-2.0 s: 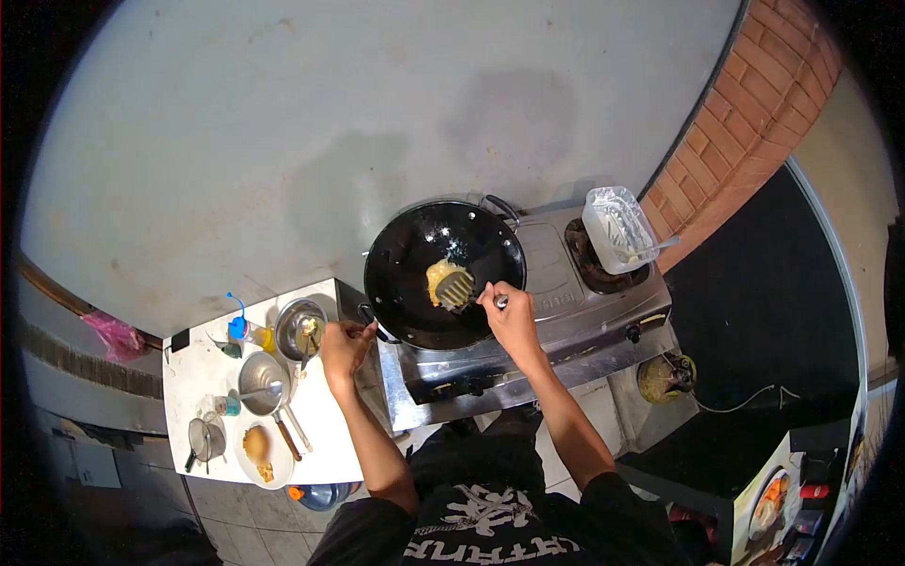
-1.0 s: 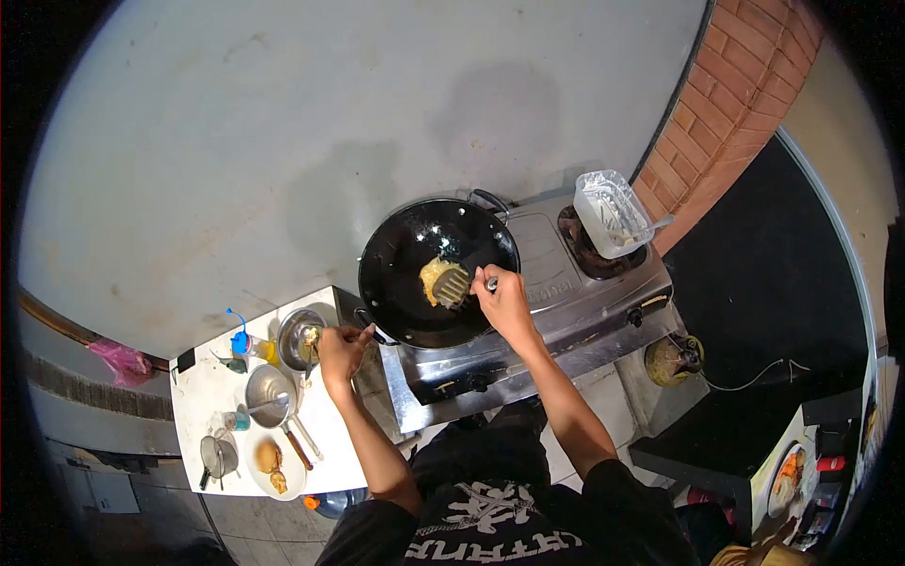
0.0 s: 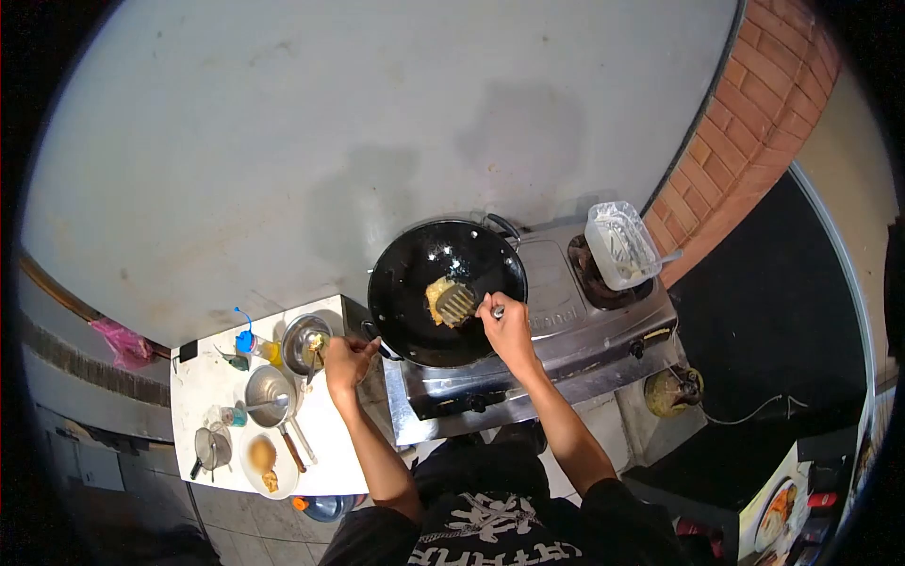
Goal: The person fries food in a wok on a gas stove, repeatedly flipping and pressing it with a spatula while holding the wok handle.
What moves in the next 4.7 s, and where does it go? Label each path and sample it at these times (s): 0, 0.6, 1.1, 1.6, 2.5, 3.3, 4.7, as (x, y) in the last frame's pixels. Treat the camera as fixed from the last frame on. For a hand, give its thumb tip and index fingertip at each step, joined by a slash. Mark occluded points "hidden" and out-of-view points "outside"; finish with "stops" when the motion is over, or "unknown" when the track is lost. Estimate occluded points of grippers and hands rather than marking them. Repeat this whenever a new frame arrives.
black slotted spatula: (465, 306) (463, 306) (462, 301) (467, 281) (465, 279) (466, 284) (465, 303)
right hand: (483, 299)/(488, 311) (480, 297)/(485, 309) (483, 291)/(487, 306) (481, 261)/(485, 264) (472, 233)/(479, 241) (489, 257)/(489, 264) (488, 284)/(485, 303)

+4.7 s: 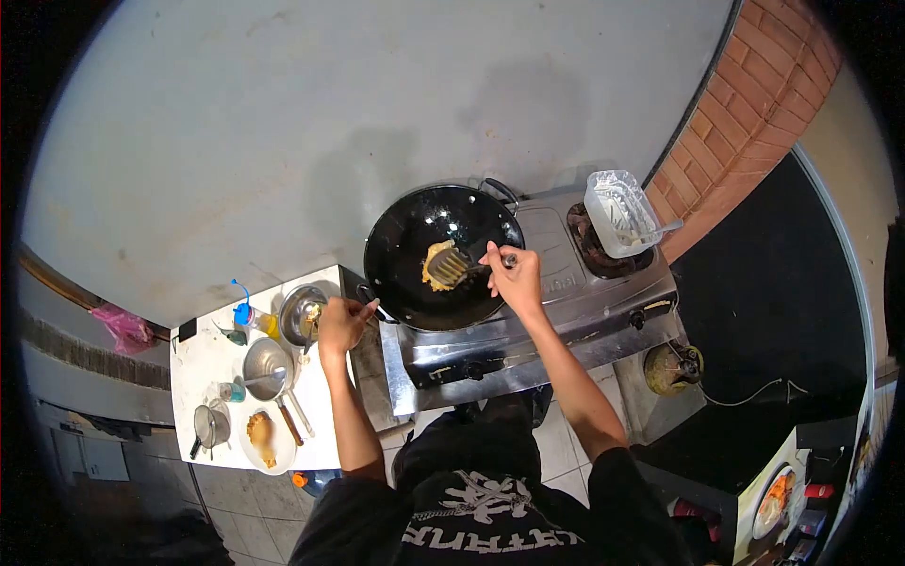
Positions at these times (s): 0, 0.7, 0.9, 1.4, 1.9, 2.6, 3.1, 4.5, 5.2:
right hand: (484, 245)/(482, 265) (471, 262)/(481, 270) (468, 266)/(480, 276) (488, 241)/(489, 265) (473, 266)/(476, 281) (482, 268)/(487, 282) (477, 269)/(484, 280) (482, 274)/(488, 285) (477, 263)/(478, 281)

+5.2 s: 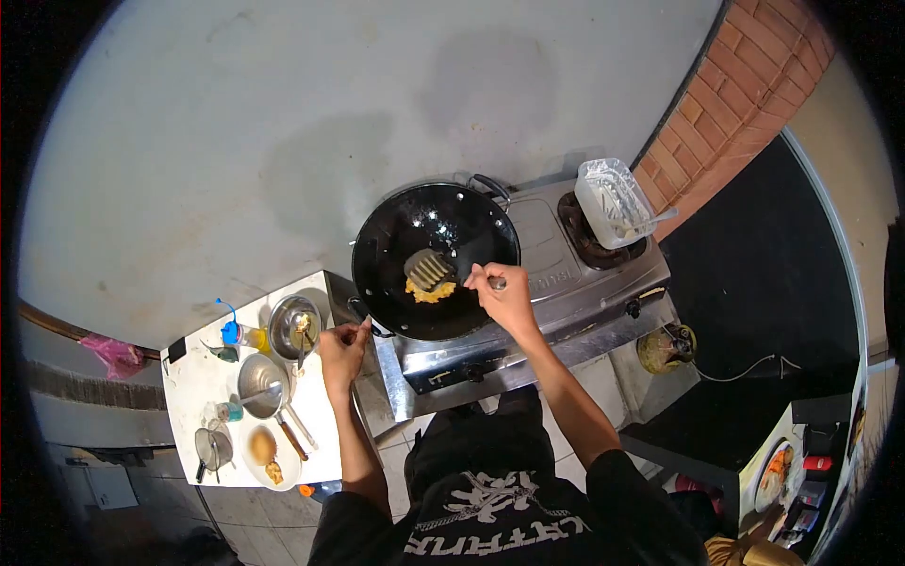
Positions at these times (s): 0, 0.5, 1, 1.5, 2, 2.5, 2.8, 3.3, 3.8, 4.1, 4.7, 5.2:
black slotted spatula: (444, 273) (461, 266) (469, 262) (476, 245) (490, 235) (483, 237) (480, 238) (495, 236) (498, 225) (502, 224) (491, 231) (515, 231)
right hand: (472, 268)/(474, 286) (500, 241)/(494, 263) (504, 236)/(497, 257) (506, 220)/(500, 240) (513, 216)/(511, 234) (501, 215)/(503, 237) (506, 214)/(504, 234) (532, 218)/(524, 240) (524, 202)/(523, 219) (529, 205)/(526, 225) (524, 222)/(512, 244) (549, 235)/(536, 253)

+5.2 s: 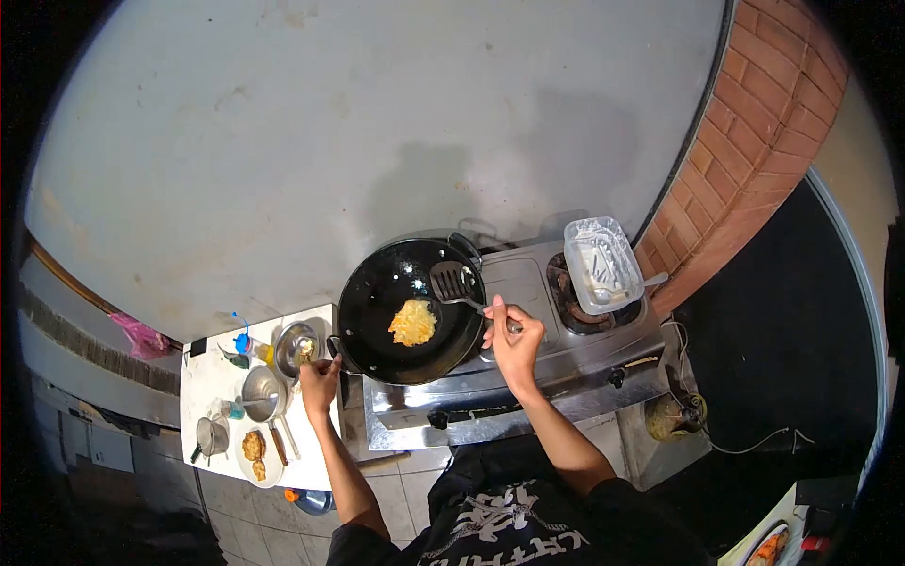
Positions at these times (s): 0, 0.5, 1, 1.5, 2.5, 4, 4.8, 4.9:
black slotted spatula: (464, 294) (466, 294) (464, 295) (453, 293) (407, 325) (412, 323) stops
right hand: (497, 300)/(486, 316) (495, 299)/(487, 313) (488, 291)/(487, 308) (489, 285)/(483, 297) (430, 318)/(428, 330) (438, 321)/(443, 335) (429, 316)/(439, 326) (431, 317)/(441, 328)

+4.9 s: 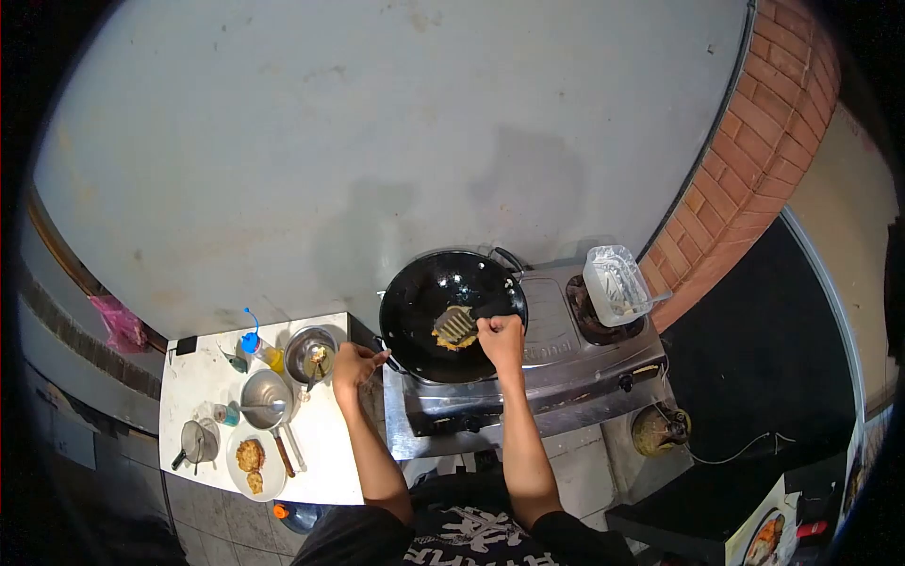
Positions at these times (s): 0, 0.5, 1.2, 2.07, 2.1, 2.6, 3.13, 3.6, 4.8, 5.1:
black slotted spatula: (465, 325) (462, 326) (464, 326) (483, 314) (484, 313) (472, 318) (464, 327) (465, 326) (490, 310) (483, 320)
right hand: (481, 320)/(488, 331) (488, 321)/(488, 335) (486, 319)/(483, 335) (509, 292)/(505, 313) (509, 292)/(505, 313) (487, 303)/(486, 323) (486, 316)/(491, 330) (483, 308)/(494, 323) (461, 270)/(472, 270) (479, 266)/(491, 282)

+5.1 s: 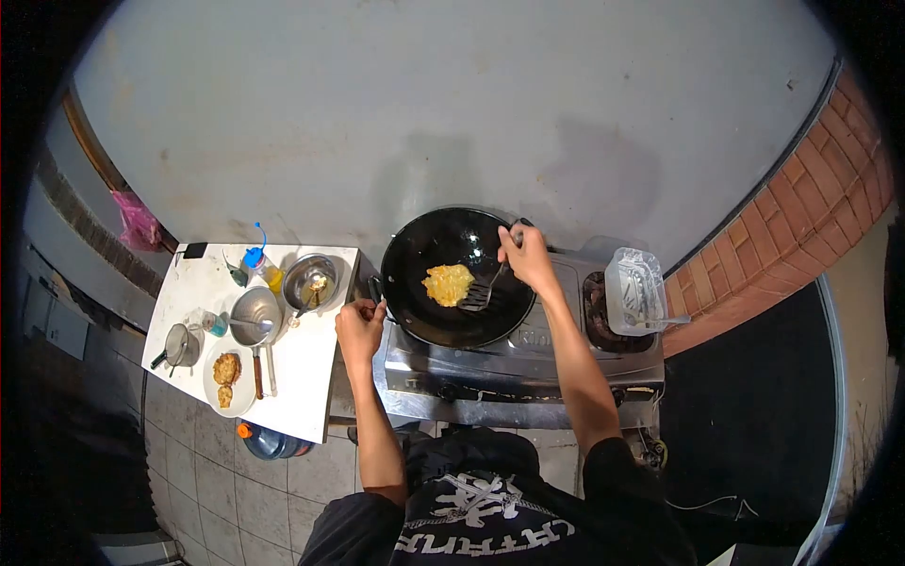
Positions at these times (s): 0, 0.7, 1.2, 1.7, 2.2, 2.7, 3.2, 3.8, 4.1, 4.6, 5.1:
black slotted spatula: (488, 287) (469, 278) (486, 268) (446, 230) (490, 282) (505, 261) (471, 290) (473, 281) (475, 287) (464, 246) (427, 234)
golden fritter: (448, 284) (437, 261) (452, 266) (451, 285) (451, 285) (451, 285) (433, 283) (439, 269) (441, 273) (450, 258) (433, 277)
left hand: (383, 303)/(371, 307) (384, 307)/(372, 306) (379, 302)/(370, 304) (361, 307)/(353, 311) (375, 306)/(366, 309) (363, 290)/(369, 310) (364, 290)/(365, 308) (367, 301)/(364, 308) (367, 302)/(364, 309) (351, 308)/(351, 320) (341, 314)/(344, 326)
right hand: (498, 231)/(507, 251) (501, 261)/(499, 280) (507, 235)/(511, 255) (444, 184)/(458, 200) (514, 248)/(516, 268) (497, 224)/(512, 237) (500, 254)/(502, 273) (509, 257)/(506, 277) (512, 258)/(508, 279) (459, 187)/(473, 203) (412, 179)/(427, 188)

